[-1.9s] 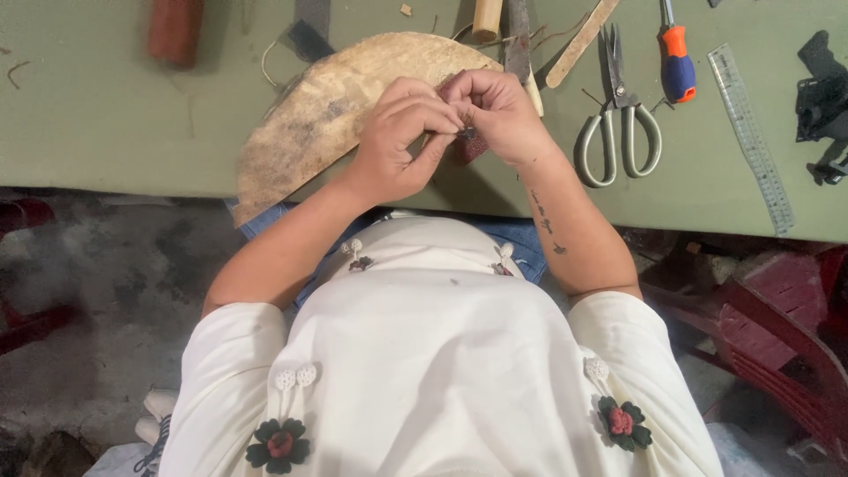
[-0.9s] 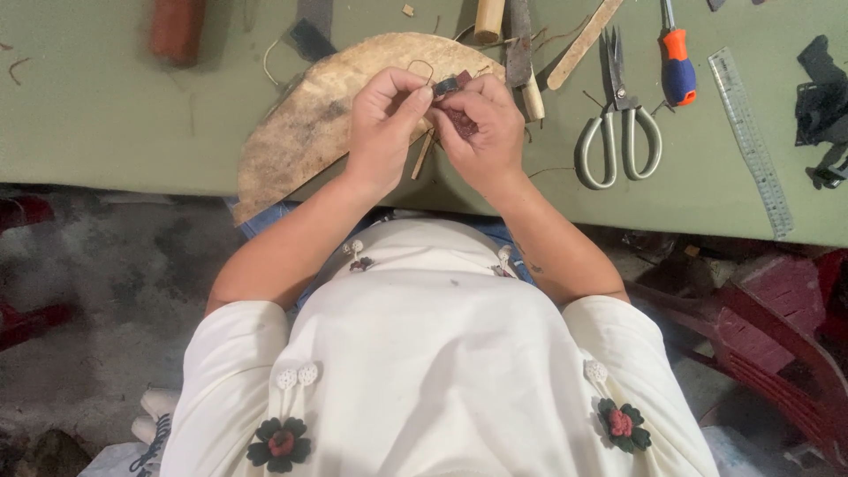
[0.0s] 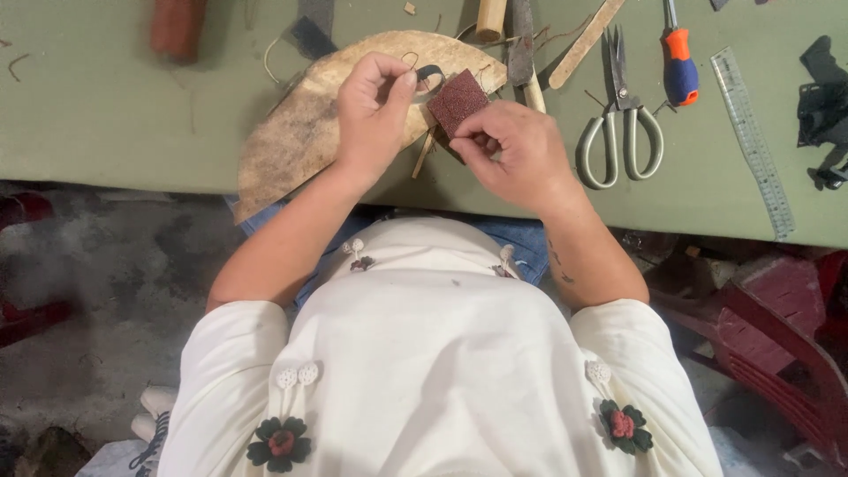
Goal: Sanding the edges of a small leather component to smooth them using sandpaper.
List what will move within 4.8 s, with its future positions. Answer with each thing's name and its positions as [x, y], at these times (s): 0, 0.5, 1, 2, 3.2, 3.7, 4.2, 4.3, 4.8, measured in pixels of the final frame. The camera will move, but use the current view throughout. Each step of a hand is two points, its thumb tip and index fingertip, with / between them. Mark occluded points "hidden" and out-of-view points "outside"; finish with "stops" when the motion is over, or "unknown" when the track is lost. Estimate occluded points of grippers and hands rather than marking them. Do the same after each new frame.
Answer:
small black leather loop with thin wire: [427, 80] [435, 86] [447, 98] [447, 103] [447, 107] [452, 113] [461, 123] stops
left hand: [411, 76]/[412, 80] [418, 81]/[418, 87] [439, 106]/[440, 110] [439, 117]/[429, 124] [433, 113]/[423, 137] [441, 123]/[436, 145] [445, 129]/[445, 135] stops
right hand: [456, 138]/[459, 140] [442, 173]/[453, 178] [477, 108]/[461, 104] [487, 80]/[468, 83] [486, 113]/[472, 115] [493, 121]/[475, 129] [472, 107]/[465, 104] [474, 107]/[468, 104] [483, 112]/[477, 113]

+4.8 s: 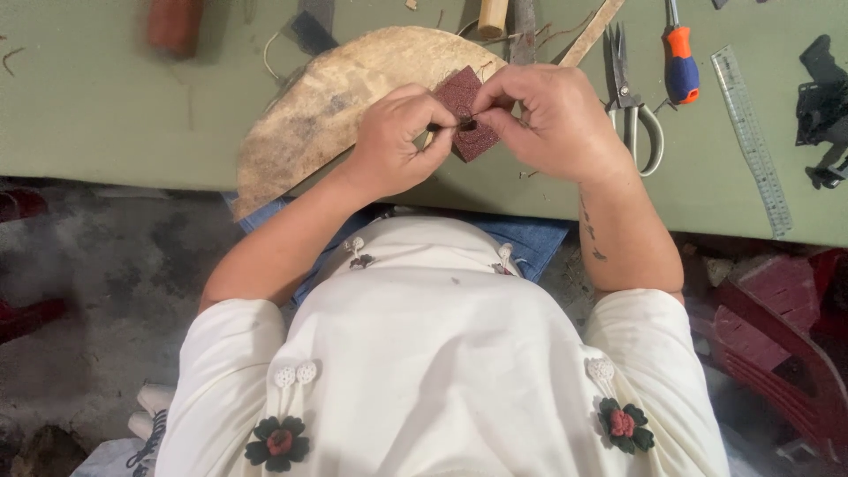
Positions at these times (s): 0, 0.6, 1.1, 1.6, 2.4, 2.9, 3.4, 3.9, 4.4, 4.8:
small black leather loop with thin wire: [464, 123] [458, 123] [454, 103] [451, 99] [450, 90] [442, 88] stops
left hand: [448, 124]/[448, 133] [450, 115]/[448, 120] [433, 102]/[434, 105] [436, 113]/[438, 110] [428, 101]/[429, 102] [430, 103]/[429, 106] [426, 101]/[424, 106] [427, 98]/[427, 98] [430, 104]/[428, 108] [431, 107]/[429, 108]
right hand: [485, 110]/[479, 111] [462, 129]/[459, 113] [452, 115]/[468, 104] [438, 124]/[451, 102] [462, 126]/[457, 124] [465, 115]/[460, 119] [462, 112]/[461, 122] [456, 114]/[454, 116] [463, 105]/[466, 121] [462, 112]/[462, 118]

